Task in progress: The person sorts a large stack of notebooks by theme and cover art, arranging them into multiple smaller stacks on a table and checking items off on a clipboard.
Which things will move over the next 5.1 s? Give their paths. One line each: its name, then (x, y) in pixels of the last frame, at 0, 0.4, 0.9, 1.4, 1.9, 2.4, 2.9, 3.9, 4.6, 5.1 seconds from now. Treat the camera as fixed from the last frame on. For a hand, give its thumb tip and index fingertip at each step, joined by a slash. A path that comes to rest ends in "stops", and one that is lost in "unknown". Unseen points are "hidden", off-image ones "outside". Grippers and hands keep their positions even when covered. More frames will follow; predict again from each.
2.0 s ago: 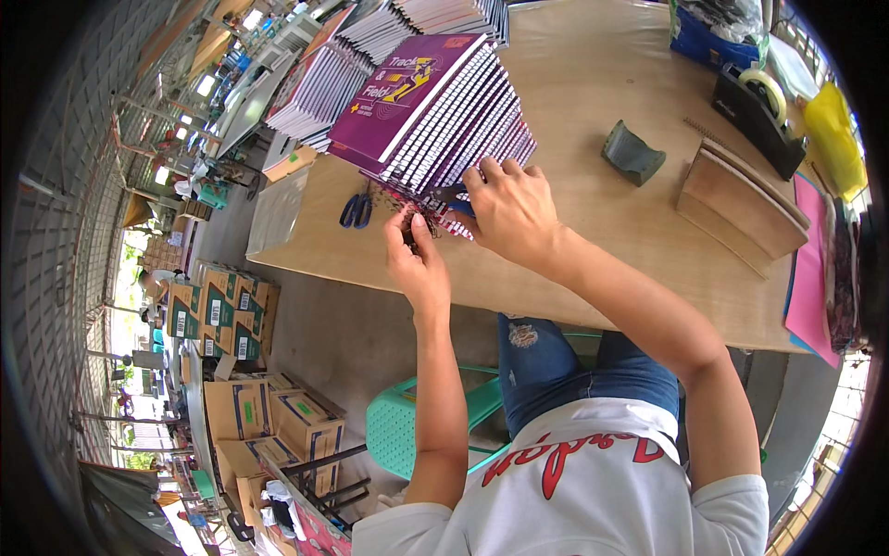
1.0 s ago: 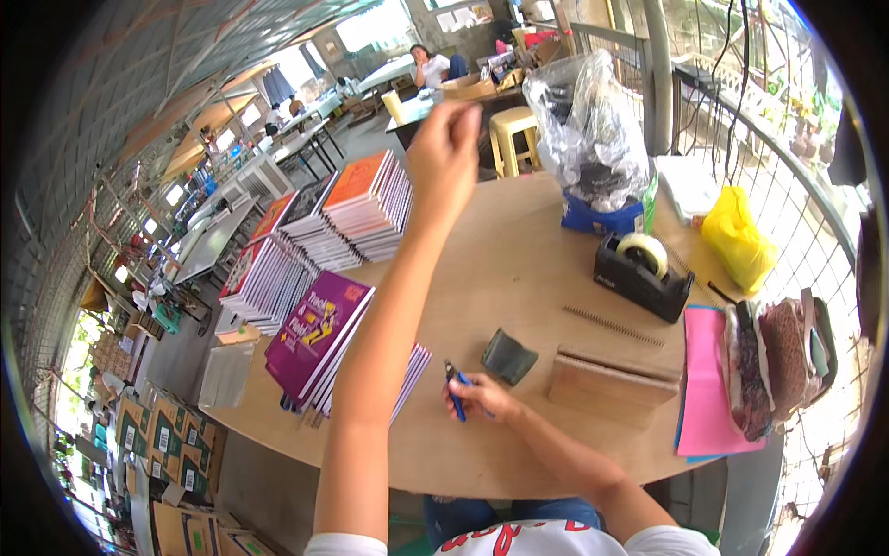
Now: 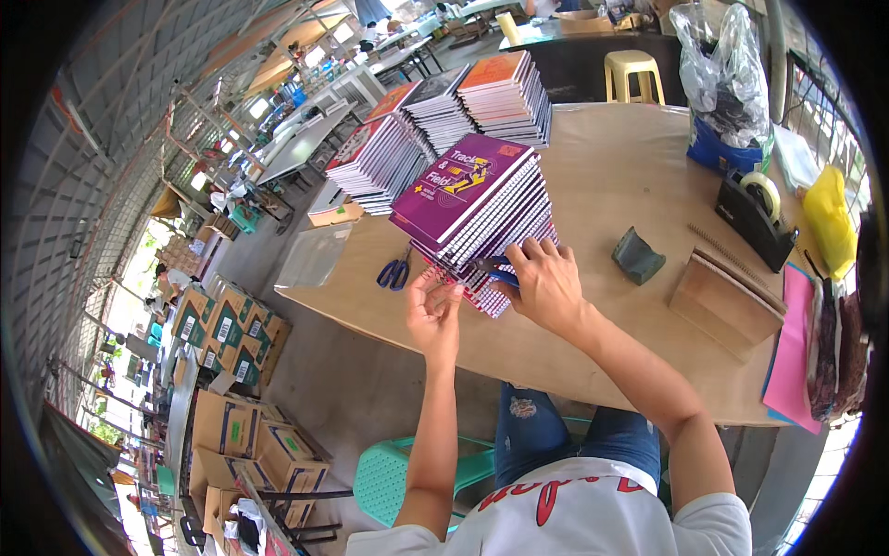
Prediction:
blue-handled cutting pliers: (499, 270) (483, 272) (491, 268) (496, 265) (488, 268) (481, 260) (472, 262) (593, 276) (479, 276) (475, 285)
left hand: (454, 283)/(434, 270) (448, 275)/(444, 271) (448, 276)/(445, 273) (446, 276)/(441, 269) (445, 275)/(441, 267) (440, 267)/(436, 261) (435, 271)/(425, 258) (709, 21)/(689, 1) (445, 193)/(449, 176) (450, 195)/(451, 175)
right hand: (501, 286)/(516, 258) (488, 288)/(504, 261) (500, 280)/(514, 259) (500, 275)/(516, 252) (509, 278)/(513, 262) (502, 275)/(509, 257) (494, 274)/(497, 252) (597, 253)/(574, 260) (479, 295)/(490, 258) (476, 287)/(477, 284)

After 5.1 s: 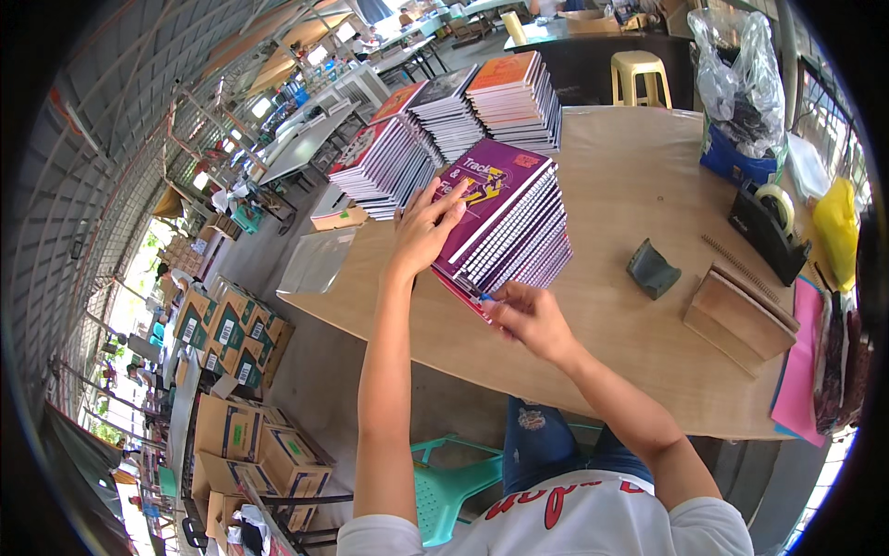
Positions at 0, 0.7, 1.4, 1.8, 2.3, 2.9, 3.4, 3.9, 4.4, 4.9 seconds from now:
blue-handled cutting pliers: (489, 302) (500, 292) (498, 301) (504, 301) (502, 301) (503, 307) (502, 309) (509, 311) (506, 309) (510, 315)
right hand: (490, 304)/(491, 300) (500, 303)/(498, 297) (498, 308)/(515, 291) (500, 314)/(514, 291) (497, 315)/(514, 296) (502, 319)/(518, 295) (499, 325)/(515, 302) (502, 322)/(515, 315) (500, 321)/(515, 302) (511, 328)/(524, 305)

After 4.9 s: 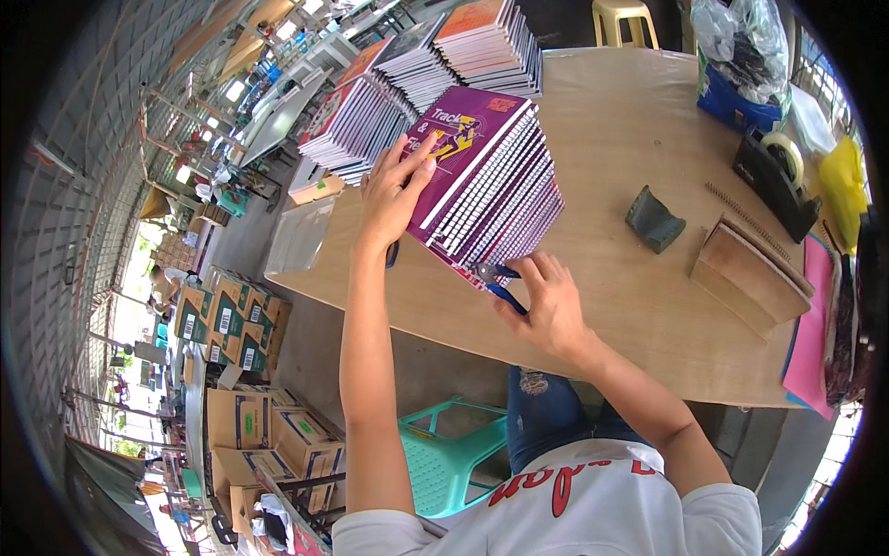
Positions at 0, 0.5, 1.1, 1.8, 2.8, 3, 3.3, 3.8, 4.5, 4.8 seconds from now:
blue-handled cutting pliers: (499, 281) (497, 283) (500, 285) (511, 288) (513, 289) (511, 293) (516, 293) (506, 296) (518, 298) (522, 296)
right hand: (500, 295)/(514, 268) (494, 294)/(512, 267) (495, 299)/(512, 281) (505, 302)/(515, 284) (507, 300)/(518, 294) (507, 304)/(520, 283) (507, 309)/(518, 294) (508, 304)/(517, 305) (517, 308)/(529, 289) (516, 307)/(527, 292)

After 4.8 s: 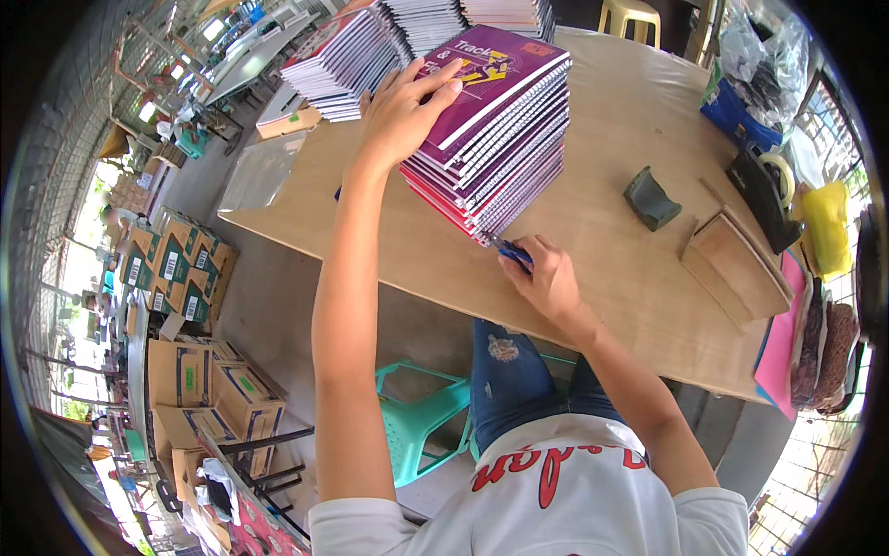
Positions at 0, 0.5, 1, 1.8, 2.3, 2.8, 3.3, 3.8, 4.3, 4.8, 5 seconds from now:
blue-handled cutting pliers: (511, 252) (516, 250) (517, 251) (546, 247) (530, 253) (518, 251) (630, 262) (783, 321) stops
stack of purple Track & Field notebooks: (488, 100) (488, 100) (488, 100) (488, 100) (488, 100) (488, 100) (494, 105) (435, 126) (446, 130) (484, 154) (498, 126)
stack of pink tennis notebooks: (485, 220) (485, 220) (485, 220) (485, 220) (485, 220) (485, 220) (485, 220) (466, 211) (474, 214) (484, 177) (490, 156)
wooden stand: (735, 265) (735, 265) (735, 265) (735, 265) (735, 265) (735, 265) (735, 265) (735, 265) (762, 277) stops
right hand: (506, 261)/(518, 247) (509, 257)/(523, 246) (514, 260)/(528, 244) (521, 256)/(534, 249) (515, 253)/(531, 251) (509, 257)/(524, 247) (635, 279)/(651, 254) (751, 263)/(762, 245) (684, 202)/(686, 187) (561, 174)/(572, 174) (567, 111)/(563, 137)

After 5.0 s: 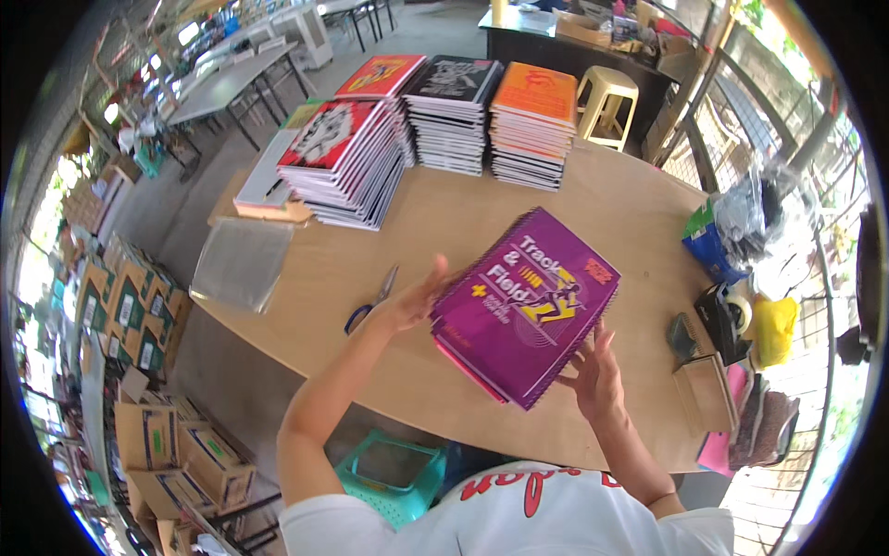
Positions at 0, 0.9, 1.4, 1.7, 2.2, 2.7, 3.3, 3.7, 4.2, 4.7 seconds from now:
stack of purple Track & Field notebooks: (526, 303) (573, 309) (574, 340) (585, 356) (666, 201) (654, 192) (669, 186) stops
stack of pink tennis notebooks: (479, 381) (479, 381) (479, 381) (479, 381) (479, 381) (479, 381) (479, 381) (514, 329) (658, 267) (666, 278)
left hand: (440, 259)/(475, 284) (551, 284)/(554, 295) (543, 331)/(525, 298) (559, 352)/(534, 296) (659, 190)/(645, 193) (652, 180)/(645, 189) (590, 182)/(571, 175) (476, 323)/(472, 323) (643, 274)/(626, 268) (649, 282)/(630, 275)
right hand: (604, 332)/(581, 318) (612, 311)/(594, 306) (607, 348)/(589, 337) (625, 379)/(609, 353) (697, 204)/(682, 202) (678, 187)/(670, 191) (667, 245)/(685, 234) (541, 350)/(540, 353) (677, 272)/(662, 283) (683, 283)/(668, 294)

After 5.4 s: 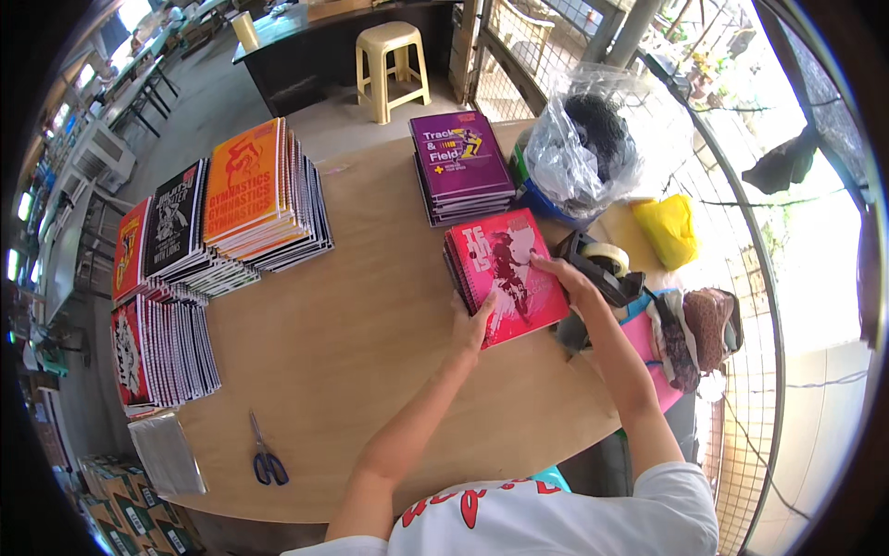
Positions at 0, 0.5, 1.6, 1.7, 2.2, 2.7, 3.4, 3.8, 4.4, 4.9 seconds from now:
stack of orange gymnastics notebooks: (250, 186) (250, 186) (250, 186) (250, 186) (250, 186) (250, 186) (241, 190) (249, 187) (294, 173) (361, 186)
left hand: (490, 293)/(465, 283) (437, 242)/(404, 249) (409, 182)/(432, 192) (409, 182)/(437, 190) (399, 219)/(400, 221) (216, 267)/(245, 258) (201, 249)/(234, 247) (187, 233)/(239, 227) (274, 210)/(286, 223) (339, 220)/(342, 227)
right hand: (530, 257)/(523, 273) (509, 247)/(533, 201) (517, 176)/(502, 198) (515, 177)/(492, 201) (536, 208)/(535, 212) (312, 172)/(330, 179) (271, 159)/(279, 169) (281, 159)/(297, 173) (329, 157)/(327, 159) (393, 179)/(389, 183)

